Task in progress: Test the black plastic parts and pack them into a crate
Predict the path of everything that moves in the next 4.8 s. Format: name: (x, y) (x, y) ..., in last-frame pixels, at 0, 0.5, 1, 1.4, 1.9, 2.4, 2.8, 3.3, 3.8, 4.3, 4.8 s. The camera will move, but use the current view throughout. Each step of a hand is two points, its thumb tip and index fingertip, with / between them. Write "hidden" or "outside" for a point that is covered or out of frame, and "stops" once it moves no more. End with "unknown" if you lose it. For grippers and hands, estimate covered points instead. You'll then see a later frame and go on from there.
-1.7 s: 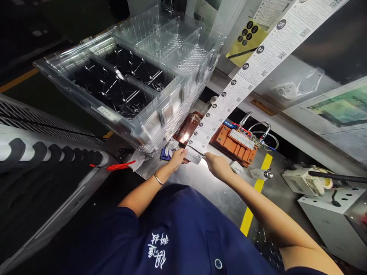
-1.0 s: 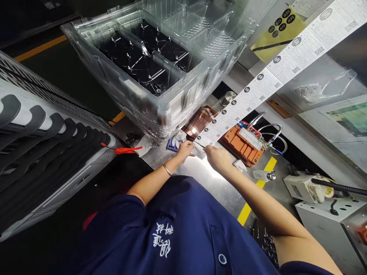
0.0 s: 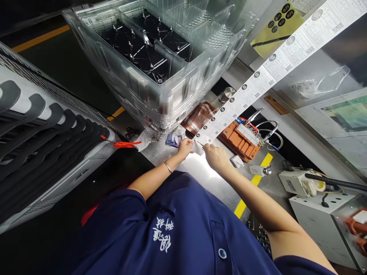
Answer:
long white label strip: (251, 92) (248, 94) (247, 95) (243, 96) (243, 98) (247, 101) (248, 102) (291, 52) stops
single white label: (197, 147) (197, 149) (197, 148) (196, 149) (194, 148) (191, 146) (193, 147) (177, 147) (156, 150) (170, 148) (177, 143)
slim metal knife: (201, 144) (204, 149) (206, 150) (206, 152) (213, 144) (209, 141) (212, 141) (208, 147) (178, 158) (183, 152) (183, 152)
left hand: (193, 142)/(194, 143) (194, 143)/(194, 144) (193, 144)/(193, 145) (192, 144)/(192, 145) (189, 143)/(190, 144) (201, 151)/(198, 147) (202, 150)/(200, 148) (188, 149)/(185, 151) (164, 152)/(163, 153) (180, 150)/(177, 152) (187, 146)/(183, 149)
right hand: (204, 148)/(207, 151) (208, 153)/(211, 154) (210, 155)/(212, 157) (210, 156)/(212, 157) (209, 151)/(212, 152) (201, 148)/(204, 153) (203, 145)/(206, 151) (207, 151)/(203, 156) (179, 164)/(174, 157) (259, 107)/(256, 106) (320, 85)/(323, 84)

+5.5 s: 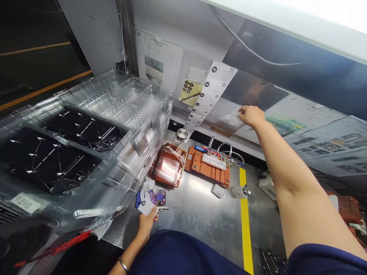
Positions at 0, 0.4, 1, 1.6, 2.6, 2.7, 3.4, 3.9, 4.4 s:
single white label: (147, 206) (148, 207) (161, 258) hidden hidden hidden hidden hidden hidden
left hand: (157, 207)/(156, 209) (160, 211)/(157, 212) (176, 259)/(172, 247) unknown
right hand: (241, 117)/(239, 112) (248, 110)/(248, 104) (173, 274)/(175, 259) unknown

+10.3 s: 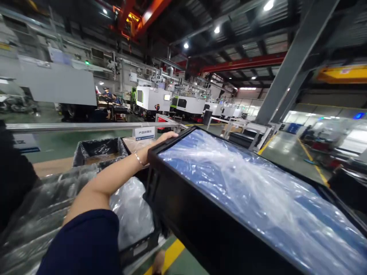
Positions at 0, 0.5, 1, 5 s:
black crate with bagged blue sheet: (211, 213) (205, 147) (193, 142) (174, 136)
bundle of plastic bags: (132, 210) (132, 210) (132, 210) (128, 196)

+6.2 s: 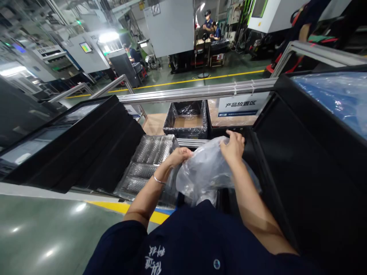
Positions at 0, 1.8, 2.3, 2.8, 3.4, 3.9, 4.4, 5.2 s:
clear plastic bag: (209, 164) hidden hidden hidden hidden outside outside outside
bundle of plastic bags: (198, 187) hidden hidden hidden (199, 214) stops

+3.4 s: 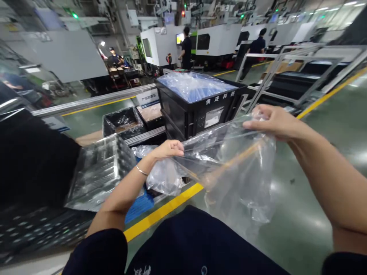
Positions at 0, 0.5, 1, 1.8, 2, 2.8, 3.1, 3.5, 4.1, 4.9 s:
clear plastic bag: (238, 168) (133, 175) (65, 205) outside outside outside hidden hidden hidden outside
left hand: (184, 152)/(181, 151) (61, 141)/(62, 143) outside unknown
right hand: (244, 123)/(256, 119) (196, 125)/(193, 125) (97, 166)/(97, 163) (48, 102)/(60, 108) outside unknown

